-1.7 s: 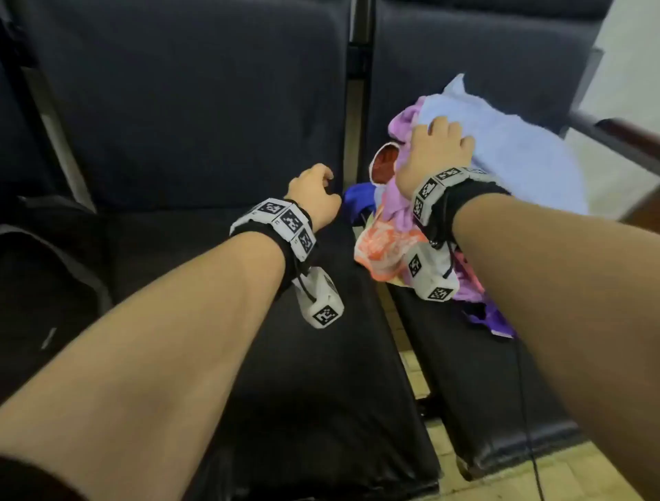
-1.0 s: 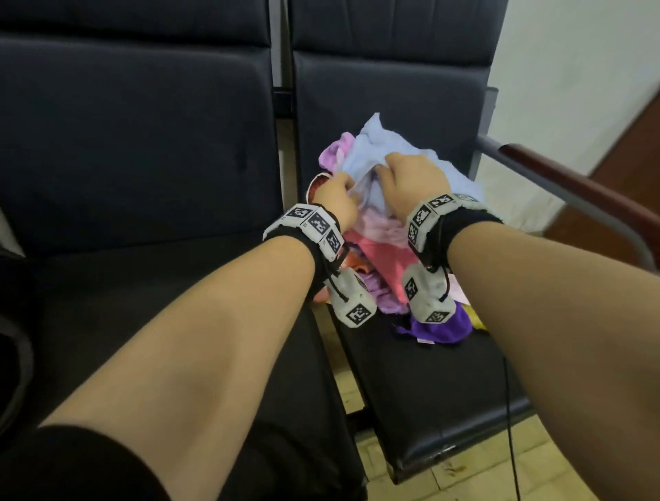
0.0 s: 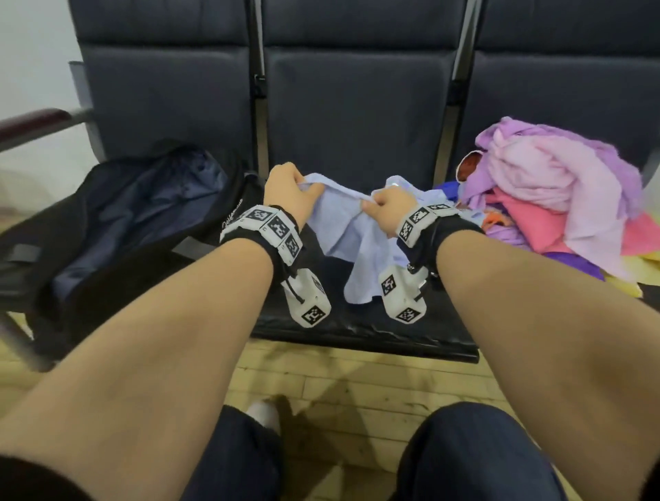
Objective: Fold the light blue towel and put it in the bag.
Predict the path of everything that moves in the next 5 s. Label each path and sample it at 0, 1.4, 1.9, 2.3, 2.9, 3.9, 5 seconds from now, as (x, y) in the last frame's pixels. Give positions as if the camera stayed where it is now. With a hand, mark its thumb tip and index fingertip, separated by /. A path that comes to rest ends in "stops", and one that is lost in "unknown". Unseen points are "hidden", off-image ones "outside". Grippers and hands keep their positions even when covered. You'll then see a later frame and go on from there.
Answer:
light blue towel: (356, 229) (373, 234) (365, 246) (361, 260) (387, 246) (384, 255) (376, 272)
left hand: (313, 179)/(302, 186) (319, 231)/(311, 246) (349, 205)/(342, 215) (362, 211)/(356, 217) (331, 233)/(332, 246) (330, 256)/(326, 263) (368, 217)/(371, 218)
right hand: (363, 200)/(377, 216) (400, 187)/(400, 194) (371, 217)/(374, 212) (361, 251)/(364, 245) (443, 192)/(452, 201) (442, 205)/(443, 211) (378, 224)/(373, 222)

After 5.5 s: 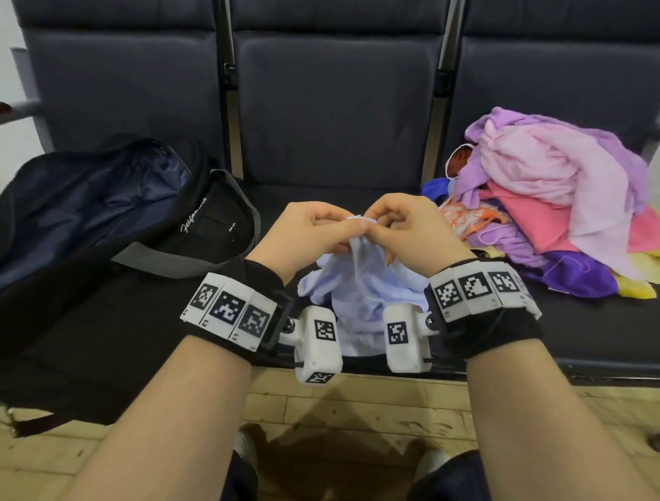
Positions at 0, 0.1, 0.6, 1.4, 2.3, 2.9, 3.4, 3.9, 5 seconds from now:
light blue towel: (359, 286) (358, 286) (347, 276) (354, 267) (347, 260) (364, 138) (357, 225) (364, 172) (350, 267)
left hand: (365, 222)/(365, 223) (361, 224)/(359, 223) (287, 192)/(289, 190) (260, 199)/(261, 198) (229, 195)/(230, 196) outside outside/(194, 4) (227, 128)/(231, 132) (332, 234)/(326, 247)
right hand: (358, 222)/(364, 226) (352, 224)/(362, 229) (408, 295)/(419, 284) (473, 266)/(468, 256) (466, 232)/(461, 231) outside (574, 2)/(582, 21) (517, 144)/(514, 161) (375, 233)/(377, 239)

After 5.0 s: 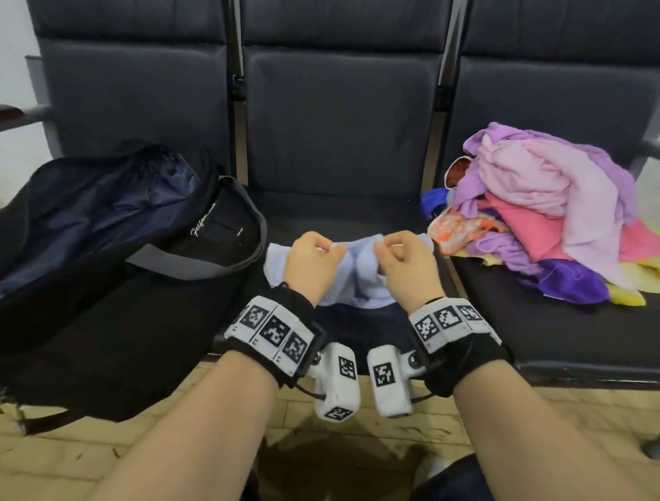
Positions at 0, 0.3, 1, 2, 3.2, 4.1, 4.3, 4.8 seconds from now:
light blue towel: (356, 271) (345, 279) (352, 278) (355, 271) (346, 241) (349, 272) (347, 275) (349, 285)
left hand: (339, 240)/(334, 252) (346, 250)/(342, 257) (350, 260)/(352, 264) (337, 259)/(314, 247) (285, 18)/(273, 21) (306, 297)/(298, 296) (302, 297)/(294, 297) (307, 303)/(305, 307)
right hand: (381, 239)/(383, 244) (355, 255)/(358, 262) (345, 275)/(360, 271) (407, 246)/(413, 243) (454, 72)/(450, 76) (402, 306)/(409, 307) (391, 310)/(397, 305) (403, 317)/(405, 322)

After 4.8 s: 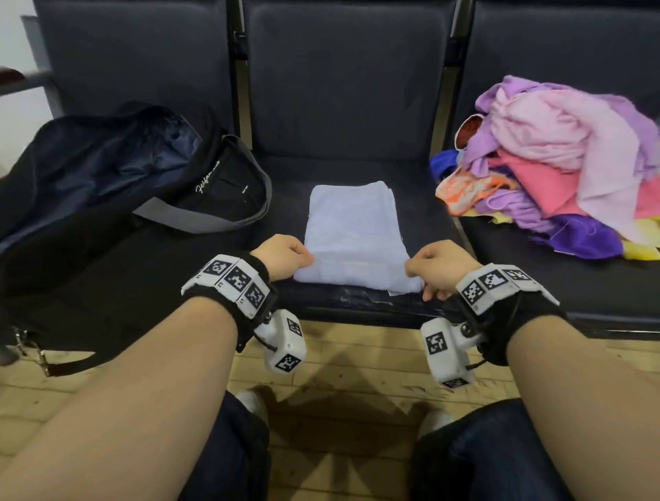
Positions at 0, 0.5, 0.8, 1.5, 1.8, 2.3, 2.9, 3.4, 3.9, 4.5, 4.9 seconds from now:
light blue towel: (355, 238) (354, 236) (355, 236) (353, 235) (354, 240) (355, 247) (354, 245) (356, 251) (356, 259) stops
left hand: (313, 257)/(311, 260) (308, 261)/(306, 266) (309, 261)/(322, 264) (315, 275)/(315, 268) (314, 254)/(311, 261) (318, 260)/(311, 258) (330, 278)/(327, 270) (320, 240)/(312, 249) (320, 252)/(311, 249) (324, 286)/(322, 269) (316, 245)/(315, 248)
right hand: (410, 269)/(412, 274) (401, 264)/(417, 281) (404, 268)/(406, 260) (405, 285)/(398, 279) (416, 258)/(410, 255) (397, 266)/(410, 258) (400, 281)/(399, 273) (411, 251)/(411, 230) (400, 258)/(403, 254) (394, 286)/(395, 281) (399, 246)/(417, 239)

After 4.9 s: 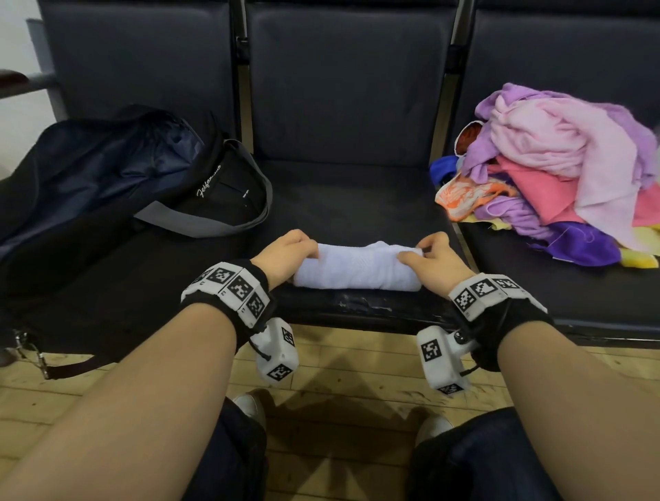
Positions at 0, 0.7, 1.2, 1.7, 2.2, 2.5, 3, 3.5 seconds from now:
light blue towel: (357, 267) (356, 271) (360, 270) (356, 268) (358, 261) (362, 259) (359, 258) (360, 205)
left hand: (316, 251)/(315, 253) (320, 276)/(328, 254) (317, 247)/(318, 247) (331, 278)/(324, 250) (310, 268)/(317, 247) (309, 275)/(319, 245) (325, 241)/(319, 237) (307, 191)/(307, 183)
right hand: (399, 252)/(417, 245) (385, 287)/(385, 270) (403, 252)/(414, 250) (399, 286)/(392, 255) (406, 282)/(405, 271) (410, 279)/(396, 262) (402, 253)/(401, 243) (406, 207)/(415, 200)

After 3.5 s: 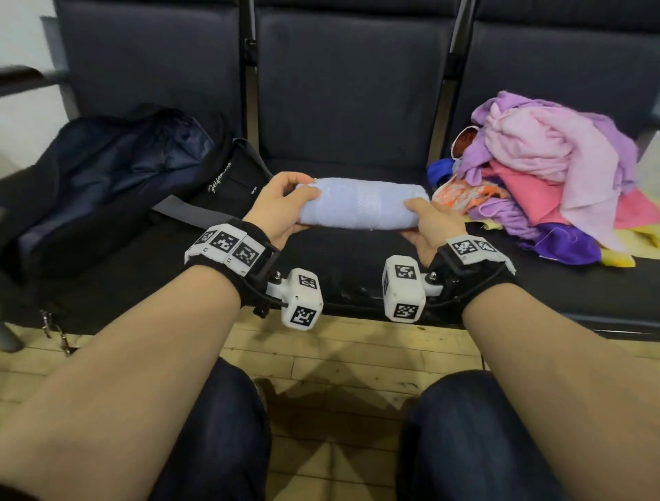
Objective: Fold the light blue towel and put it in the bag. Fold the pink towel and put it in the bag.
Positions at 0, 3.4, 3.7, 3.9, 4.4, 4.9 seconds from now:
light blue towel: (363, 204) (187, 167) stops
left hand: (316, 190)/(316, 183) (166, 152)/(172, 161) (142, 136)/(174, 163) (133, 125)/(165, 159) (185, 78)/(212, 116) (376, 97)/(384, 130)

